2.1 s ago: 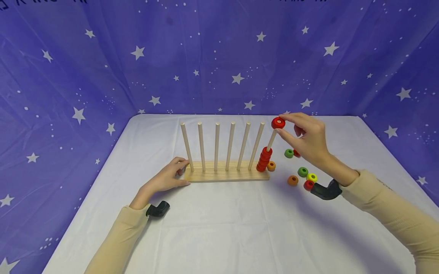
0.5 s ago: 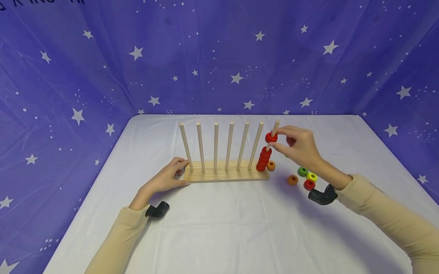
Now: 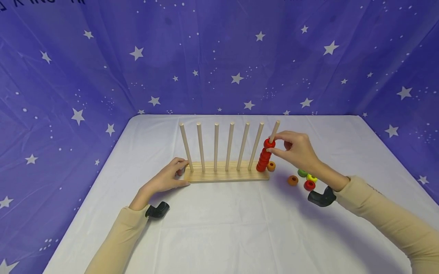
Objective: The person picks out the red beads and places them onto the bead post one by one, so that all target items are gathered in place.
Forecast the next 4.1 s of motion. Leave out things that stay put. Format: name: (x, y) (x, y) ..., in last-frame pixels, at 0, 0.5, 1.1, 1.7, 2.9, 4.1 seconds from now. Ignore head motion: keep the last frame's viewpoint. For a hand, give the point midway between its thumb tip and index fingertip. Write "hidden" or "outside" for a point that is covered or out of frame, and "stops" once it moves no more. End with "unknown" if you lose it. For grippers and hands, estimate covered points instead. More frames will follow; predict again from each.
right hand: (268, 146) (268, 149) (268, 151) (283, 142) (297, 149) (302, 153)

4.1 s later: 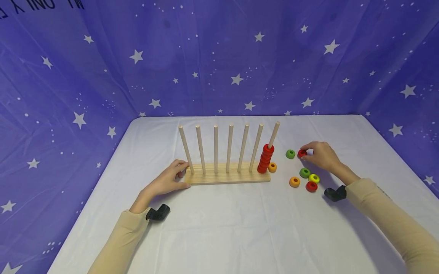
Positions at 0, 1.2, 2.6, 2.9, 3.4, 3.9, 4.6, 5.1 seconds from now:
red wooden bead: (302, 154) (301, 149) (296, 142) (296, 138) (293, 132) (290, 125) (281, 123) (280, 122)
right hand: (303, 154) (301, 150) (297, 145) (297, 141) (294, 135) (291, 126) (283, 125) (279, 123)

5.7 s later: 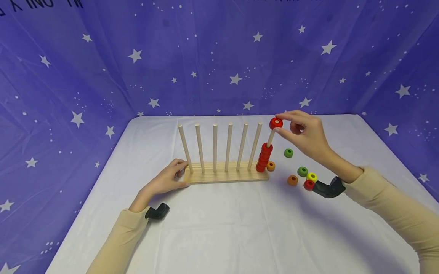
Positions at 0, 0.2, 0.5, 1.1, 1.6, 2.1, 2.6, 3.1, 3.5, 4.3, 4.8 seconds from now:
red wooden bead: (276, 123) (276, 123) (275, 125) (274, 130) (272, 135) (270, 140) stops
right hand: (276, 124) (276, 124) (275, 126) (274, 131) (272, 137) (269, 142) (269, 145) (274, 147) (286, 155) (308, 175) (313, 181)

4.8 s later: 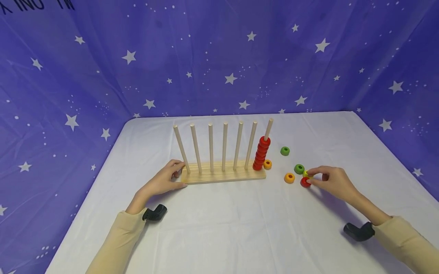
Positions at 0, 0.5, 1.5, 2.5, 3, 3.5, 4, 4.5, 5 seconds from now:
red wooden bead: (306, 182) (306, 182) (304, 182) (304, 167) (302, 158) (297, 152) (292, 143) (288, 136) (285, 125)
right hand: (309, 178) (307, 181) (304, 183) (304, 169) (301, 161) (297, 154) (292, 145) (288, 138) (286, 127)

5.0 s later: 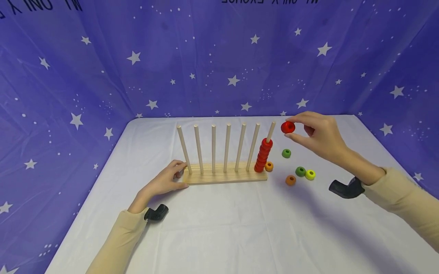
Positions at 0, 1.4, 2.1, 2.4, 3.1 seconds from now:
red wooden bead: (288, 127) (276, 121) (273, 125) (273, 127) hidden
right hand: (288, 129) (275, 122) (271, 126) (271, 128) unknown

